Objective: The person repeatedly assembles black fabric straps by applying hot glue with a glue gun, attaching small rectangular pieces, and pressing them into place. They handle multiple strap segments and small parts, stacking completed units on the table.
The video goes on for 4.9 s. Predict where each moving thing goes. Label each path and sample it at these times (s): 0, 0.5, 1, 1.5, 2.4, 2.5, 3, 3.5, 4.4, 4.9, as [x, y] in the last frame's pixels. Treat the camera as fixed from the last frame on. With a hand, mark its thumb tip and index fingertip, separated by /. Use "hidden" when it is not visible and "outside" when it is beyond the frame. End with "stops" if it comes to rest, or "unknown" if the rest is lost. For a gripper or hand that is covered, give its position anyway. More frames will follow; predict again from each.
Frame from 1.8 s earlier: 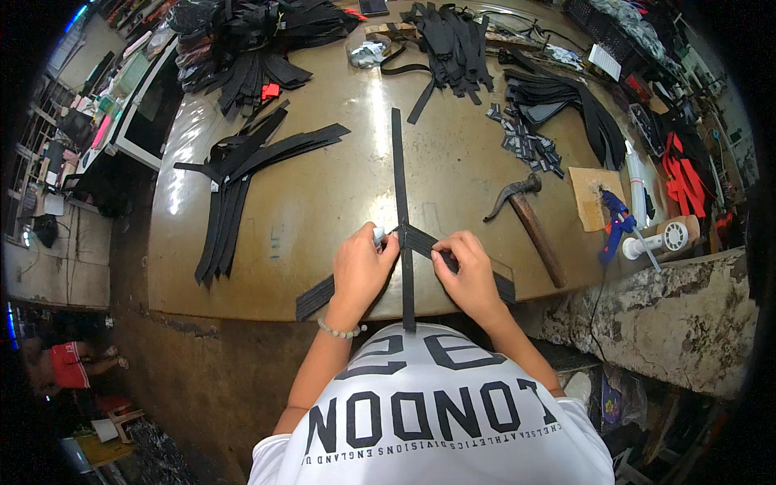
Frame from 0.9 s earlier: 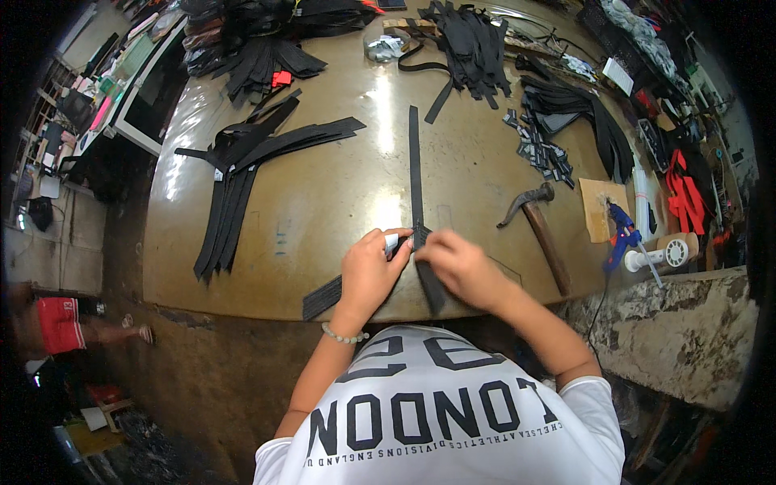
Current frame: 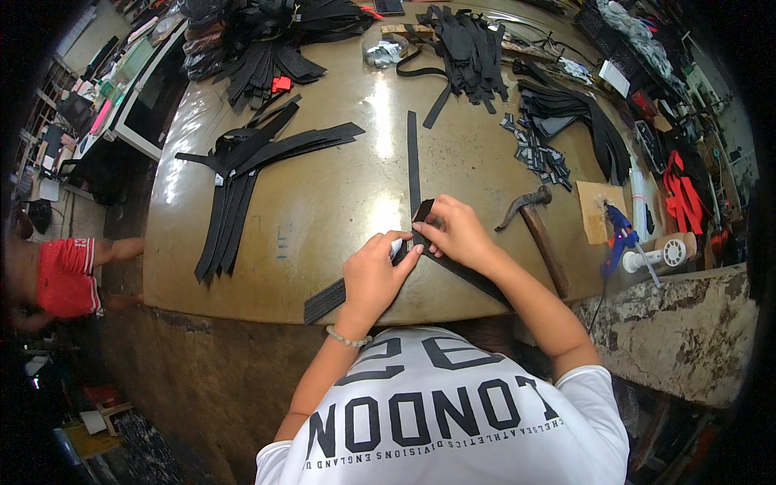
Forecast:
black Y-shaped strap assembly: [420, 240] [418, 241] [423, 241] [422, 240] [420, 232] [424, 232] [434, 258] [420, 245] stops
wooden-handled hammer: [536, 227] [536, 227] [525, 221] [462, 261] [542, 217] stops
bunch of small white labels: [396, 247] [386, 244] [376, 259] [381, 259] [406, 262] [412, 263] [398, 253] [392, 247] [403, 255] [401, 265]
left hand: [416, 248]/[409, 233] [400, 239]/[401, 225] [390, 256]/[388, 251] [399, 262]/[388, 249] [427, 255]/[420, 254] [433, 259]/[425, 255] [421, 256]/[412, 249] [408, 248]/[396, 243] [404, 259]/[417, 233] [405, 259]/[416, 237]
right hand: [417, 225]/[425, 224] [435, 270]/[426, 254] [512, 246]/[521, 242] [460, 279]/[474, 265] [426, 222]/[424, 219] [428, 228]/[422, 230] [432, 262]/[443, 273] [431, 265]/[412, 254] [432, 272]/[426, 259] [439, 300]/[424, 290]

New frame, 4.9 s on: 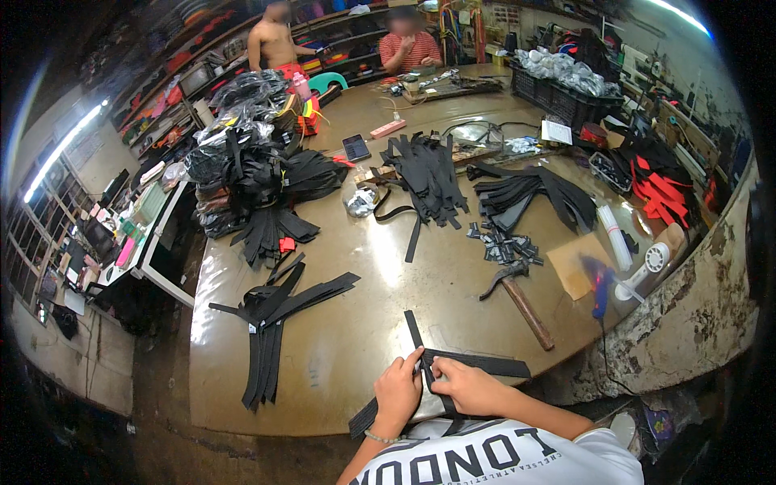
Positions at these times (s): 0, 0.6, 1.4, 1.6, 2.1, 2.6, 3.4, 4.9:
blue hot glue gun: [600, 276] [604, 281] [526, 297] [473, 323] [457, 322] [496, 333] [594, 280] [594, 280]
bunch of small white labels: [413, 375] [412, 385] [415, 374] [415, 371] [416, 372] [416, 371] [393, 375] [394, 383]
left hand: [417, 370]/[421, 350] [417, 382]/[419, 364] [421, 368]/[421, 352] [418, 372]/[415, 352] [419, 370]/[415, 351] [419, 367]/[415, 352] [359, 357]/[411, 354] [355, 349]/[375, 369]
right hand: [451, 395]/[437, 390] [594, 298]/[613, 292] [525, 315]/[533, 289] [474, 337]/[479, 305] [457, 334]/[461, 306] [501, 347]/[503, 325] [398, 375]/[391, 355] [413, 393]/[409, 369]

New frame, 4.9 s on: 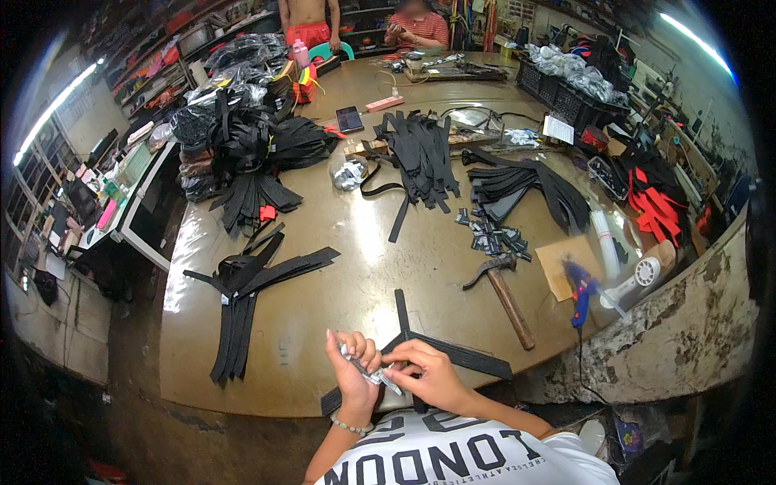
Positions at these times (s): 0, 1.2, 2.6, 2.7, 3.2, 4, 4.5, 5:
bunch of small white labels: [367, 369] [363, 362] [370, 361] [371, 360] [376, 360] [377, 359] [377, 364] [389, 347]
left hand: [329, 330]/[349, 352] [405, 355]/[400, 343] [408, 357]/[406, 356] [408, 358]/[405, 357] [412, 362]/[408, 361] [413, 354]/[410, 354] [409, 355]/[408, 356] [406, 343]/[396, 349]
right hand: [387, 381]/[384, 355] [421, 349]/[418, 342] [418, 356]/[412, 349] [416, 358]/[411, 352] [421, 359]/[415, 356] [424, 353]/[418, 348] [424, 352]/[418, 350] [415, 345]/[427, 348]

